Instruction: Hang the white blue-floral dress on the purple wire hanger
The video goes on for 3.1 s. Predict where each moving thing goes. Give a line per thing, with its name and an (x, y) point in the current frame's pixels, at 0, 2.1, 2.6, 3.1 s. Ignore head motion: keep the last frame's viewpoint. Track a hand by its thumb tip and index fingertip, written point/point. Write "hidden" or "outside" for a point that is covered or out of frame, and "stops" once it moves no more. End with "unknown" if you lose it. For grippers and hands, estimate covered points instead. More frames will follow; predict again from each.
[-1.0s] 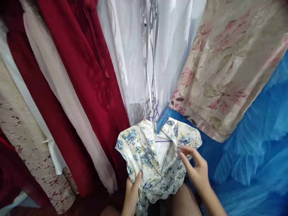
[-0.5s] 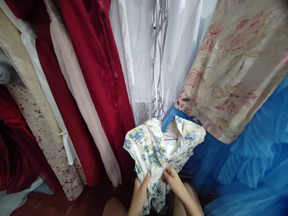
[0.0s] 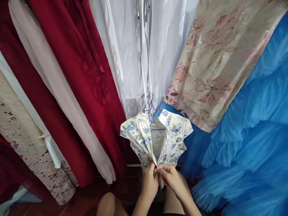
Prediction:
white blue-floral dress: (155, 147) (171, 155) (177, 187) (163, 166)
left hand: (157, 171)/(160, 169) (165, 150)/(168, 154) unknown
right hand: (157, 168)/(157, 176) (161, 158)/(155, 158) (181, 161)/(181, 170) (181, 154)/(181, 152)

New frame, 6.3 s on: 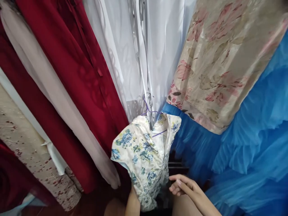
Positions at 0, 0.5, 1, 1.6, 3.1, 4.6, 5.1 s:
white blue-floral dress: hidden (146, 153) (146, 152) (151, 150) (150, 143) (166, 150) (150, 148)
right hand: (176, 178)/(168, 178) (158, 157)/(160, 156) (152, 161)/(155, 165) (157, 174)/(162, 185) (150, 145)/(155, 151) (166, 114)/(169, 117) (164, 121)/(161, 120)

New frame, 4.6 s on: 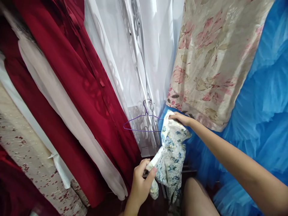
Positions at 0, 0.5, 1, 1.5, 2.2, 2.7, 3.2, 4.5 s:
white blue-floral dress: (172, 153) (156, 152) (158, 152) (170, 153) (106, 197) (137, 193) (165, 160) (163, 152)
purple wire hanger: (147, 121) (147, 121) (149, 120) (151, 117) (116, 154) (138, 153) (157, 116) (158, 120)
left hand: (155, 169)/(155, 169) (119, 140)/(121, 141) (128, 126)/(129, 127) (138, 127)/(138, 123) (135, 139)/(125, 138) (152, 143)/(146, 131) (130, 157)/(137, 151) (165, 180)/(163, 174)
right hand: (168, 118)/(171, 120) (167, 124)/(164, 124) (179, 125)/(182, 129) (182, 107)/(182, 110) (164, 155)/(156, 141) (185, 152)/(186, 160) unknown

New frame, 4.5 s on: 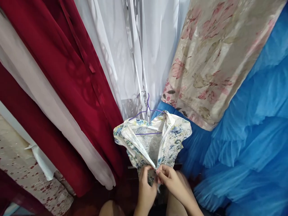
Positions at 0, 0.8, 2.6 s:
white blue-floral dress: (152, 147) (150, 145) (155, 183)
left hand: (151, 173)/(150, 168) (156, 168)/(160, 166) (152, 155)/(154, 155)
right hand: (155, 168)/(159, 177) (152, 122)/(154, 127) (159, 173)/(154, 178)

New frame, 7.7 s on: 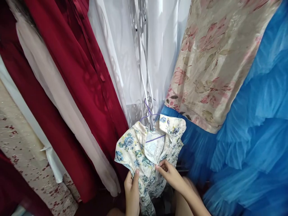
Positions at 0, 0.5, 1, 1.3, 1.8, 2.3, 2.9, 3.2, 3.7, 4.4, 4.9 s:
white blue-floral dress: (148, 159) (151, 166) (153, 167) (155, 163) (153, 157) (154, 157) (156, 154) (156, 155) (160, 160) (163, 153) (179, 199)
left hand: (138, 169)/(136, 163) (141, 182)/(139, 171) (137, 183)/(134, 174) (146, 191)/(141, 183) (161, 189)/(161, 184) (160, 191)/(161, 196) (167, 188)/(170, 194) (164, 185)/(168, 185) (159, 134)/(160, 135) (134, 144)/(132, 145) (184, 181)/(187, 185)
right hand: (157, 166)/(159, 167) (158, 169)/(161, 174) (163, 173)/(165, 180) (162, 182)/(166, 188) (159, 188)/(162, 194) (159, 191)/(159, 196) (165, 162)/(169, 171) (160, 127)/(161, 132) (160, 134)/(162, 138) (170, 154)/(172, 159) (169, 187)/(165, 178)

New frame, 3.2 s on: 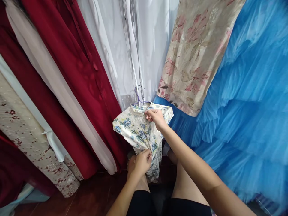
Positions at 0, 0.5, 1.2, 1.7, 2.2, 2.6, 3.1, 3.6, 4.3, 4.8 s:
white blue-floral dress: (144, 133) (145, 135) (151, 134) (158, 161) (156, 160) (160, 134) (150, 138) (143, 130) (148, 132) (141, 140)
purple wire hanger: (140, 103) (140, 103) (140, 103) (140, 103) (140, 103) (140, 103) (140, 103) (136, 106) (138, 101) (116, 113)
left hand: (150, 157)/(154, 157) (145, 114)/(147, 115) (126, 128)/(125, 129) (162, 147)/(164, 150) (151, 160)/(146, 165) (150, 136)/(149, 137) (134, 141)/(133, 149) (115, 112)/(115, 111) (128, 105)/(127, 110) (116, 107)/(116, 108)
right hand: (147, 110)/(148, 113) (147, 115)/(149, 119) (157, 133)/(158, 137) (153, 155)/(151, 151) (164, 144)/(169, 148) (166, 106)/(167, 106) (156, 107)/(152, 106) (156, 106)/(154, 105) (170, 98)/(169, 100) (145, 130)/(144, 130)

